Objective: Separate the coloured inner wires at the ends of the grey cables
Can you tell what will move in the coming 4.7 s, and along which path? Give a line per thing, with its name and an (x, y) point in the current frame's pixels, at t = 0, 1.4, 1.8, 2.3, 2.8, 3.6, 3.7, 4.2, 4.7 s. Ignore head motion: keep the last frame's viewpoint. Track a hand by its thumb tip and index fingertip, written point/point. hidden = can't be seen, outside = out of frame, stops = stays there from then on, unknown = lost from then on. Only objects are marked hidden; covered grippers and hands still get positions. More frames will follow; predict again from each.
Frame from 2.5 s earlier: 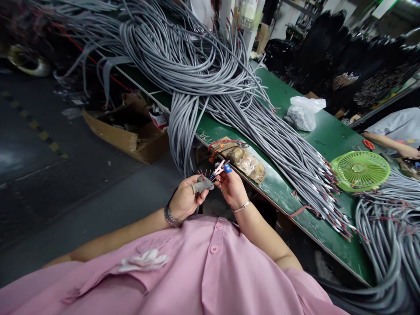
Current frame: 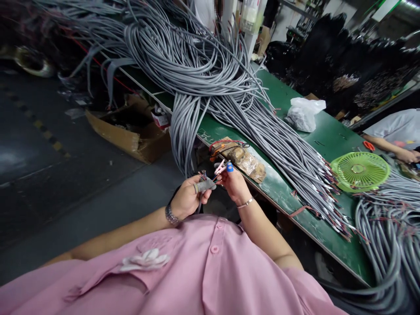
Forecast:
left hand: (211, 182)/(212, 185) (209, 180)/(208, 183) (210, 181)/(209, 183) (207, 180)/(205, 182) (207, 179)/(206, 181) (205, 182)/(205, 184) (204, 183)/(204, 185) (213, 193)/(212, 195) (212, 192)/(210, 195)
right hand: (230, 164)/(218, 171) (229, 162)/(218, 168) (230, 161)/(219, 165) (228, 164)/(220, 168) (231, 162)/(218, 166) (233, 164)/(218, 171) (227, 171)/(217, 176) (213, 187)/(215, 186) (211, 185)/(213, 185)

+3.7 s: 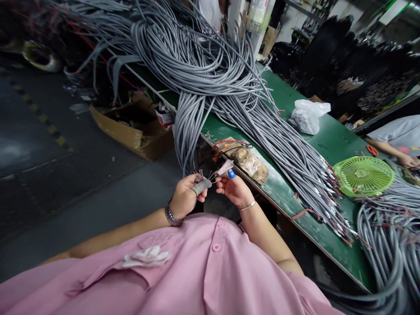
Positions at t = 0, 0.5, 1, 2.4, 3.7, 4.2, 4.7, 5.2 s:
left hand: (207, 182)/(207, 184) (215, 193)/(214, 195) (214, 192)/(212, 195) (210, 184)/(209, 188) (209, 182)/(209, 184) (211, 184)/(210, 188) (208, 180)/(207, 180) (215, 191)/(212, 192)
right hand: (230, 171)/(219, 176) (216, 187)/(218, 186) (214, 185)/(215, 185) (218, 179)/(219, 181) (225, 181)/(219, 180) (218, 183)/(218, 180) (234, 166)/(220, 174) (216, 184)/(217, 182)

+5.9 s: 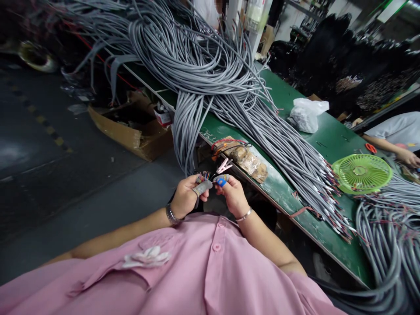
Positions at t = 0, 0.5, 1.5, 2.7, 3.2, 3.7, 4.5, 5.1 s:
grey cable with coloured inner wires: (201, 189) (206, 185) (205, 186) (208, 195) (225, 209) (225, 209) (225, 209) hidden
bunch of grey cables: hidden hidden hidden hidden hidden hidden (266, 137) (265, 146)
left hand: (209, 183)/(209, 186) (215, 179)/(214, 182) (211, 181)/(211, 183) (218, 191)/(217, 190) (213, 182)/(214, 187) (236, 138)/(242, 133) (253, 125)/(257, 125) (261, 140)/(270, 139)
right hand: (219, 179)/(218, 181) (234, 163)/(222, 169) (232, 163)/(222, 166) (241, 172)/(229, 175) (278, 179)/(271, 187) (285, 174)/(279, 175) (285, 175)/(281, 171) (287, 175)/(283, 169)

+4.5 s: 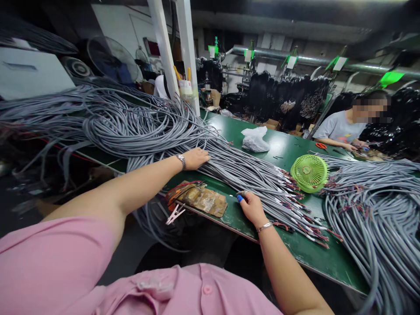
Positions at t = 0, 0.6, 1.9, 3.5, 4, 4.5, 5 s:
bunch of grey cables: (220, 168) (221, 176) (240, 177) (81, 287) (140, 265) (120, 276) (123, 271)
left hand: (203, 163)/(208, 161) (213, 173)/(222, 169) unknown
right hand: (240, 198)/(236, 195) (241, 196)/(238, 193) (253, 194)/(252, 187) (250, 192)/(249, 189) (195, 239)/(190, 230) (138, 253)/(136, 253) (110, 301)/(119, 296)

